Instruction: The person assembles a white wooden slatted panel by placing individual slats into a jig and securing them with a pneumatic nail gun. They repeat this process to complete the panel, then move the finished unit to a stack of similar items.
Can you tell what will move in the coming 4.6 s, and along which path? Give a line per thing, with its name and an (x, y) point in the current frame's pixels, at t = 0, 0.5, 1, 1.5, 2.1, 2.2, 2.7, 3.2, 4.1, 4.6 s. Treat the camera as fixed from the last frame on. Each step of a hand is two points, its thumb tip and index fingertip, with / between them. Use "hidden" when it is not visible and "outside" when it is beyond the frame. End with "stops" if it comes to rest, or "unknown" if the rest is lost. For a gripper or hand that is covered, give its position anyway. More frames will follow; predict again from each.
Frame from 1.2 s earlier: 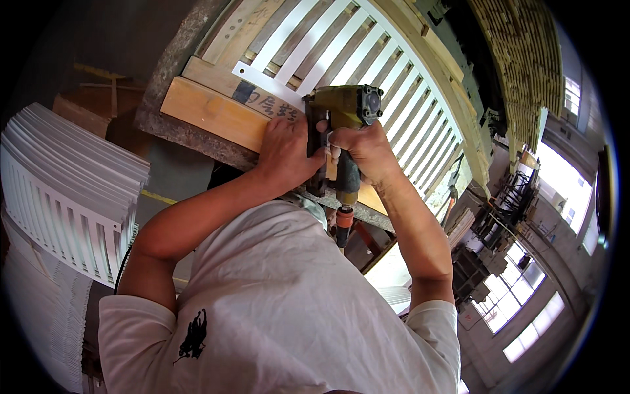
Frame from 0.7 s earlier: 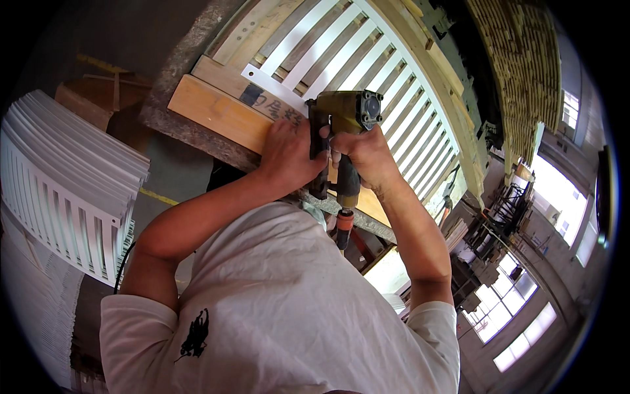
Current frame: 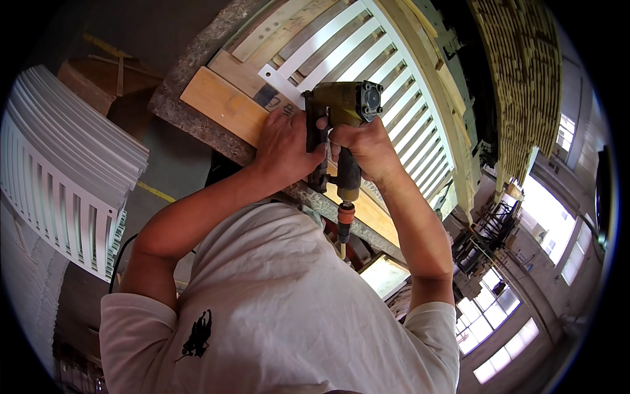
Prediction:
pneumatic nail gun: (340, 118) (338, 116) (320, 98) (317, 94) (370, 127) (392, 146) (423, 212) (417, 208) (436, 229) hidden
white slatted wooden panel: (369, 71) (369, 71) (369, 71) (369, 71) (369, 71) (369, 71) (369, 71) (369, 71) (415, 139) (463, 211)
left hand: (322, 149)/(309, 116) (321, 147)/(308, 115) (312, 131)/(294, 108) (313, 134)/(294, 96) (295, 120)/(286, 88) (292, 118)/(284, 87) (295, 115)/(298, 95) (386, 111)/(395, 93) (420, 98)/(416, 70) (365, 94)/(366, 57)
right hand: (334, 134)/(327, 127) (333, 132)/(328, 125) (318, 114)/(313, 109) (315, 111)/(311, 107) (367, 136)/(366, 119) (386, 152)/(386, 135) (419, 210)/(428, 209) (411, 207)/(424, 208) (435, 203)/(451, 203) (462, 210)/(463, 210)

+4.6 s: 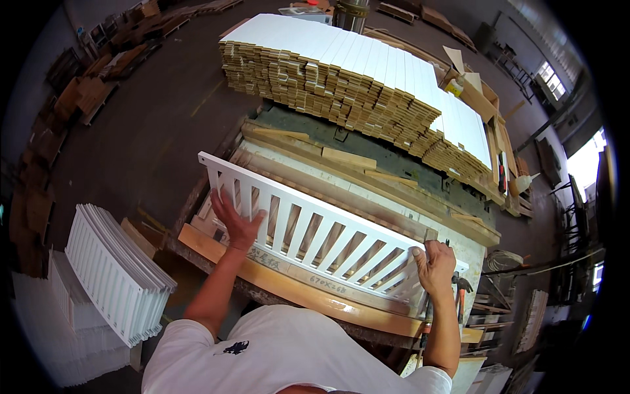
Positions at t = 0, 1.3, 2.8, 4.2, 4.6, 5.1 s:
white slatted wooden panel: (320, 234) (181, 176) (117, 268) (134, 230) stops
left hand: (263, 212)/(232, 190) (129, 245)/(124, 238) (116, 313)/(111, 308) outside (168, 381)/(170, 381) (105, 334)/(106, 332)
right hand: (414, 250)/(425, 250) (287, 193)/(296, 207) (149, 276)/(153, 263) (139, 376)/(138, 370) (101, 345)/(101, 340) (65, 309)/(64, 306)

